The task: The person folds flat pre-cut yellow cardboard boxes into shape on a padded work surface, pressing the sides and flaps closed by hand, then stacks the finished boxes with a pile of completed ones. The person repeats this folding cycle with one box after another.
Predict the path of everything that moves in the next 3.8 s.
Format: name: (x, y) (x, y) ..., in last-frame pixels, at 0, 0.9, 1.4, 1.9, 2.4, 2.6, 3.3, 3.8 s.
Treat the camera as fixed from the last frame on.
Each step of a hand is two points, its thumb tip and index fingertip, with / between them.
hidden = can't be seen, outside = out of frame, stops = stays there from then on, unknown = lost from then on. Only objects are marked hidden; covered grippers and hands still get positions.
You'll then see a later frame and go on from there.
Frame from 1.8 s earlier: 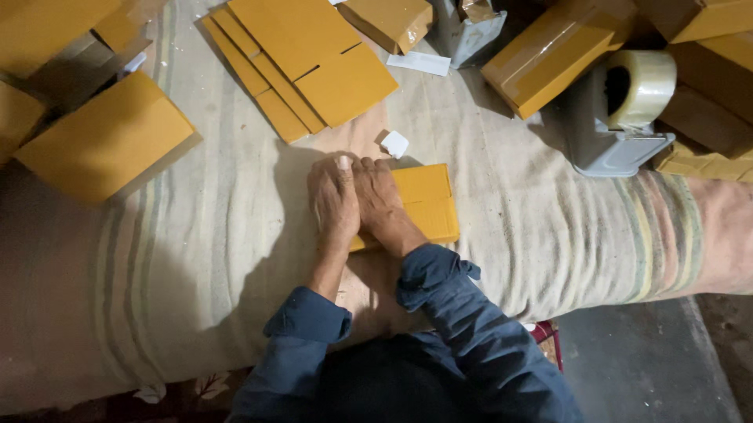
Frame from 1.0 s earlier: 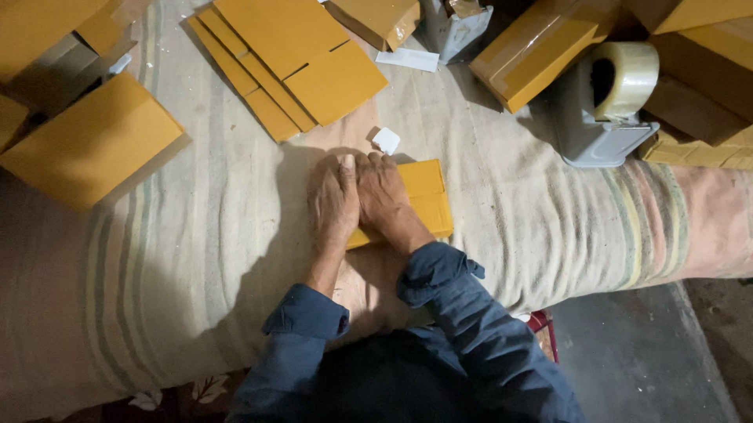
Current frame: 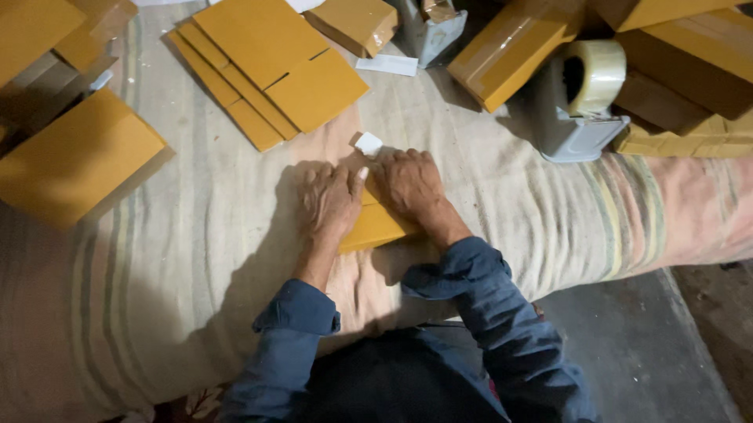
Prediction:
left hand: (362, 168)/(346, 178) (352, 256)/(335, 194) (347, 251)/(332, 193) (359, 249)/(348, 195) (363, 183)/(351, 161) (360, 180)/(350, 178) (362, 175)/(354, 174) (361, 176)/(355, 172)
right hand: (376, 176)/(385, 164) (400, 233)/(402, 177) (414, 223)/(403, 180) (407, 224)/(399, 181) (376, 190)/(387, 155) (365, 184)/(377, 171) (368, 176)/(375, 163) (368, 177)/(370, 159)

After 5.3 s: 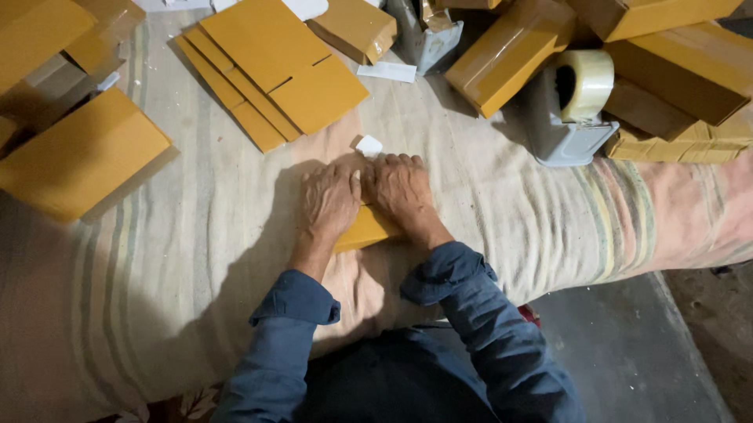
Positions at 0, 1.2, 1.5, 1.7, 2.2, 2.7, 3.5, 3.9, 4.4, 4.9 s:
left hand: (355, 176)/(346, 174) (359, 255)/(354, 190) (355, 221)/(346, 188) (341, 219)/(336, 187) (332, 217)/(323, 187) (330, 217)/(311, 197) (343, 185)/(308, 169) (354, 190)/(313, 168) (346, 187)/(312, 175) (343, 183)/(312, 172)
right hand: (368, 174)/(378, 171) (398, 249)/(384, 176) (374, 217)/(390, 173) (352, 223)/(356, 182) (372, 198)/(391, 158) (343, 193)/(351, 156) (351, 192)/(366, 159) (392, 181)/(415, 157) (377, 189)/(409, 169) (393, 178)/(406, 166)

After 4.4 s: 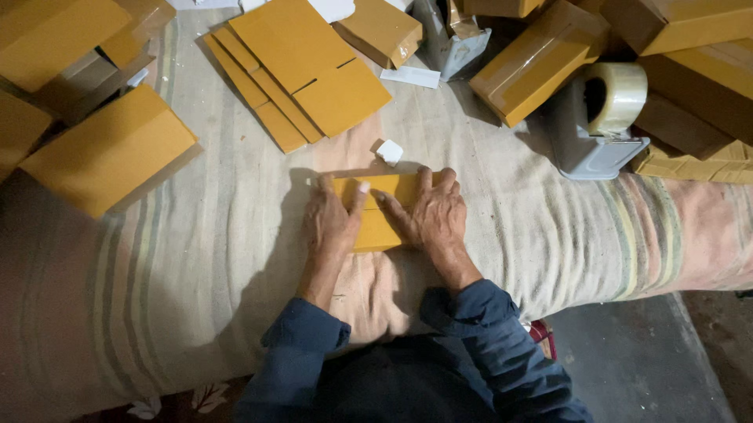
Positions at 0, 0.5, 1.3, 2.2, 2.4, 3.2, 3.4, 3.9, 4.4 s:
left hand: (362, 190)/(329, 176) (360, 186)/(329, 174) (354, 186)/(329, 176) (346, 189)/(328, 180) (352, 189)/(326, 179) (362, 191)/(334, 176) (357, 189)/(334, 178) (343, 187)/(332, 172) (350, 185)/(338, 172)
right hand: (394, 194)/(427, 175) (411, 183)/(424, 171) (409, 184)/(426, 171) (402, 188)/(425, 166) (375, 189)/(399, 159) (406, 185)/(426, 169) (364, 186)/(387, 166) (380, 176)/(389, 172) (360, 194)/(381, 162)

